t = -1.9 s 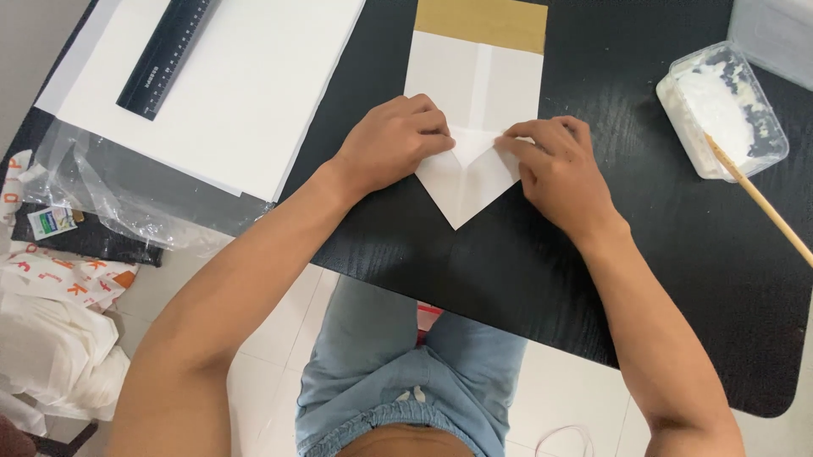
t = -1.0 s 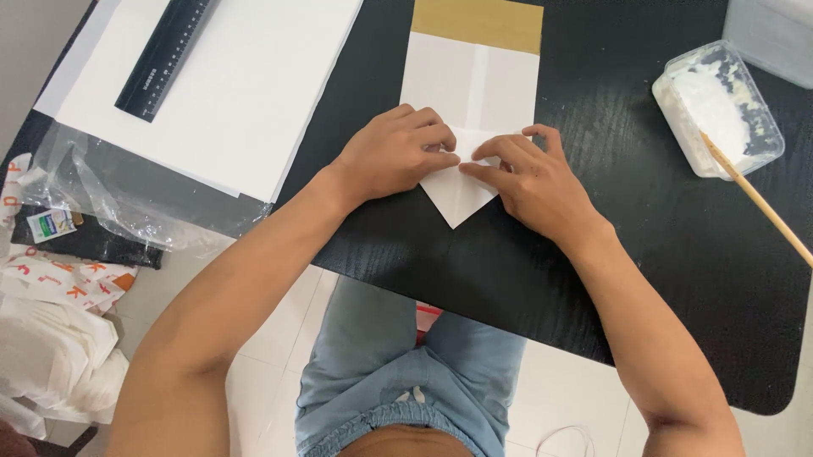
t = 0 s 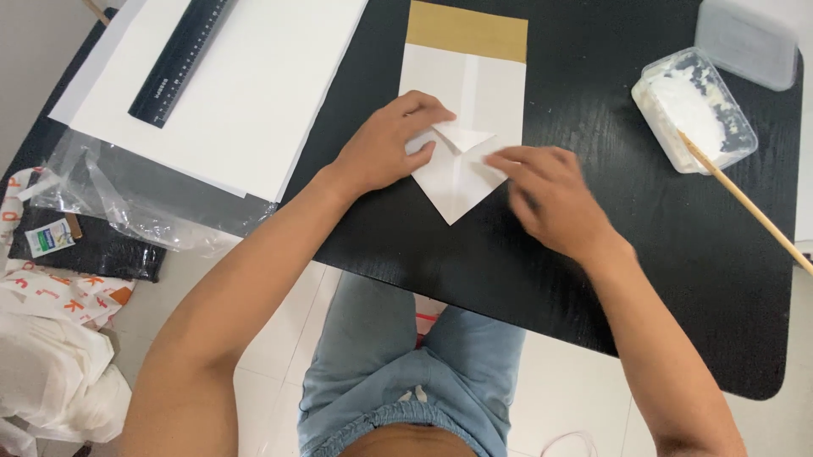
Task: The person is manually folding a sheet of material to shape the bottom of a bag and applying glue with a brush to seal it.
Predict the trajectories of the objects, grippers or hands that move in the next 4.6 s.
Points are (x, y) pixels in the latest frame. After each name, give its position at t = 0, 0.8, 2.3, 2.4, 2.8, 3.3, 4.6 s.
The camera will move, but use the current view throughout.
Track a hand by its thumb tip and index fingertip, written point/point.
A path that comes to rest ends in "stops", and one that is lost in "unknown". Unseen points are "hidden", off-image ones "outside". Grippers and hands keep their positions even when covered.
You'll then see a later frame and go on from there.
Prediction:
long wooden glue brush: (737, 192) (775, 129) hidden (789, 121) (647, 191) (549, 209) (539, 212)
left hand: (434, 141)/(451, 120) (432, 134)/(439, 132) (431, 133)/(441, 127) (431, 132)/(441, 124) (430, 132)/(441, 125) (432, 132)/(438, 127) (432, 131)/(443, 110)
right hand: (514, 185)/(484, 167) (767, 122)/(772, 115) unknown

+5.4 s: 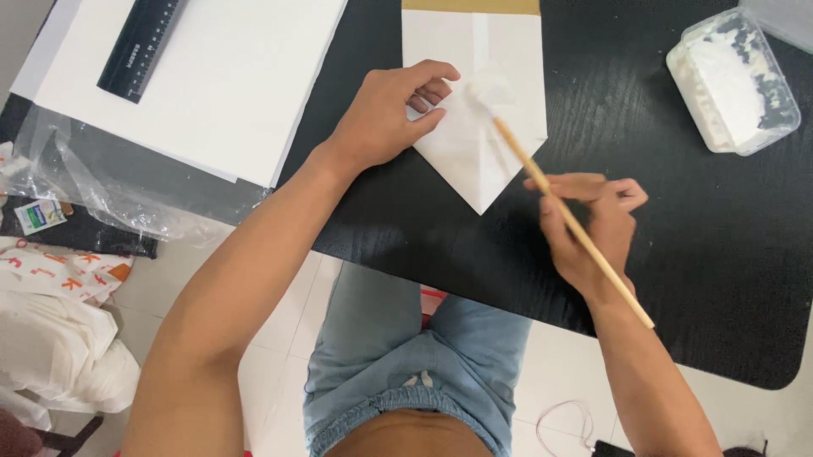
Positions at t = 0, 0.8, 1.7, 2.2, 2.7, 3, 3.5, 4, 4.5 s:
white paper bag with a gold band: (476, 88) (476, 87) (476, 88) (477, 88) (477, 87) (475, 86) (467, 82) (460, 78) (460, 79)
long wooden glue brush: (559, 203) (551, 206) (561, 198) (560, 200) (552, 207) (656, 159) (709, 43) (658, 80) (593, 192)
left hand: (442, 110)/(455, 84) (441, 108)/(456, 84) (441, 110)/(457, 84) (441, 110)/(457, 85) (440, 110)/(455, 84) (440, 109)/(456, 82) (427, 102)/(449, 85) (420, 97)/(440, 81) (431, 108)/(441, 89)
right hand: (546, 191)/(546, 198) (540, 195)/(548, 195) (551, 190)/(556, 189) (548, 189)/(553, 193) (539, 191)/(545, 196) (648, 156)/(649, 142) (720, 28)/(713, 45) (644, 74)/(655, 73) (545, 148)/(550, 163)

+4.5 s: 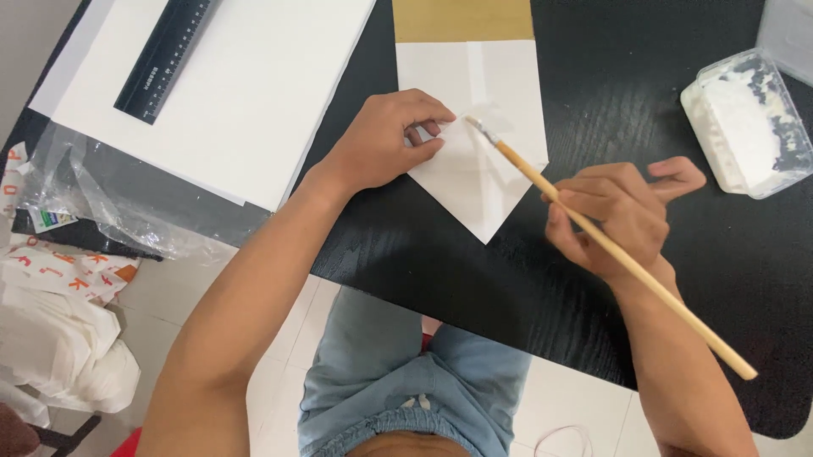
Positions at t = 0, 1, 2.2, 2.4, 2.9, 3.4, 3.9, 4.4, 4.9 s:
long wooden glue brush: (602, 240) (595, 229) (686, 127) (682, 129) (672, 129) (658, 130) (661, 130) (658, 134) (655, 142)
left hand: (442, 141)/(453, 123) (440, 143)/(447, 132) (423, 149)/(447, 126) stops
right hand: (555, 192)/(560, 207) (560, 185)/(568, 187) (677, 117)/(675, 124) (667, 118)/(665, 126) (651, 118)/(655, 126) (631, 115)/(634, 121) (636, 113)/(637, 120) (631, 119)/(634, 125) (625, 128)/(628, 133)

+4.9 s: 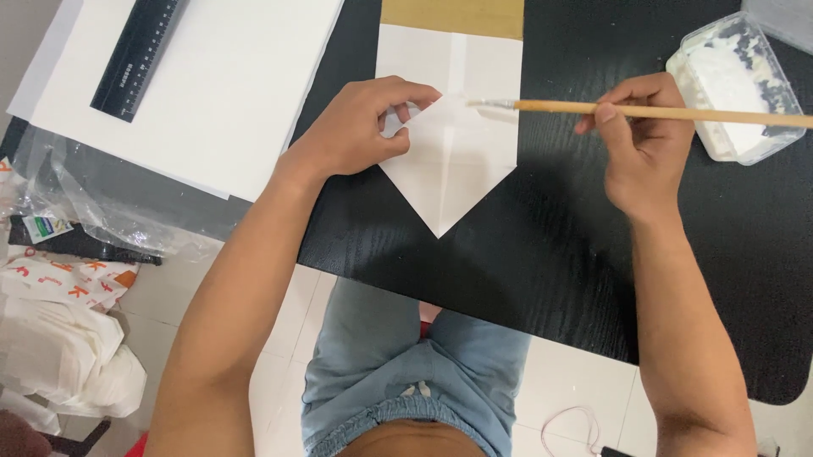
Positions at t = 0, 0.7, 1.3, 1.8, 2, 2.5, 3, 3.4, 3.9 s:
long wooden glue brush: (635, 112) (804, 48) outside (807, 57) (804, 48) (658, 92) (638, 86) stops
right hand: (604, 99)/(608, 105) (797, 73)/(772, 87) (806, 79)/(799, 72) unknown

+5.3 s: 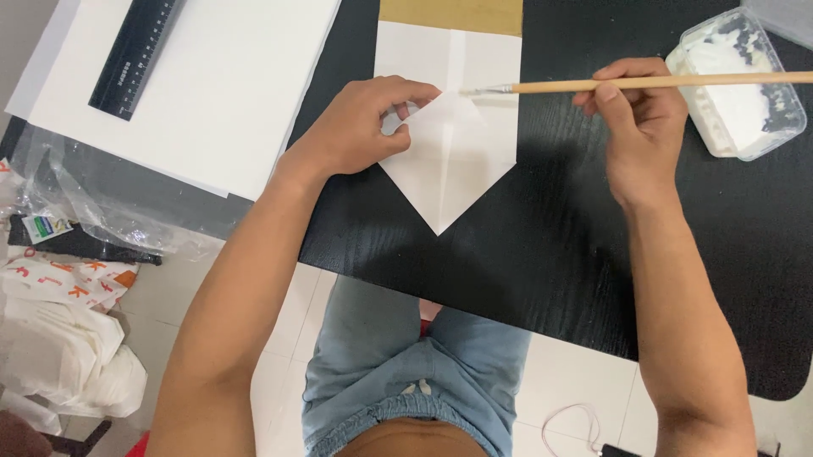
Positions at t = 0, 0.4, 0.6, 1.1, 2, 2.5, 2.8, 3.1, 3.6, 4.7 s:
long wooden glue brush: (633, 83) (641, 85) (633, 85) (635, 88) (640, 86) (630, 91) (642, 87) (643, 92) (642, 93) (622, 196)
right hand: (601, 80)/(600, 78) (614, 86)/(613, 87) (602, 83)/(601, 83) (603, 85)/(601, 87) (611, 82)/(609, 84) (600, 84)/(600, 87) (614, 82)/(614, 85) (609, 86)/(610, 90) (606, 87)/(606, 92) (554, 147)/(565, 163)

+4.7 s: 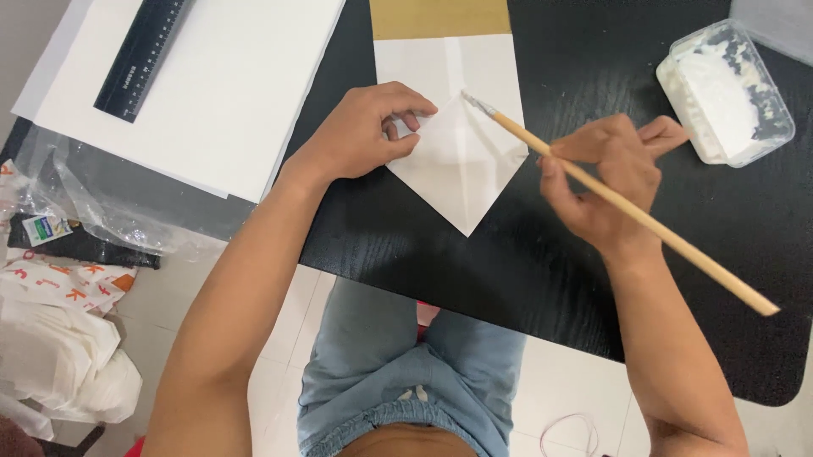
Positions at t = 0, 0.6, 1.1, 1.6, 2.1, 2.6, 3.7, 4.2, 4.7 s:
long wooden glue brush: (612, 197) (596, 197) (587, 205) (594, 199) (651, 141) (648, 142) (639, 138) (639, 136) (627, 142)
right hand: (547, 149)/(557, 165) (536, 147)/(552, 170) (525, 154)/(539, 174) (533, 148)/(549, 172) (602, 118)/(610, 119) (586, 118)/(592, 130) (592, 114)/(593, 123) (595, 111)/(595, 117) (580, 116)/(581, 124)

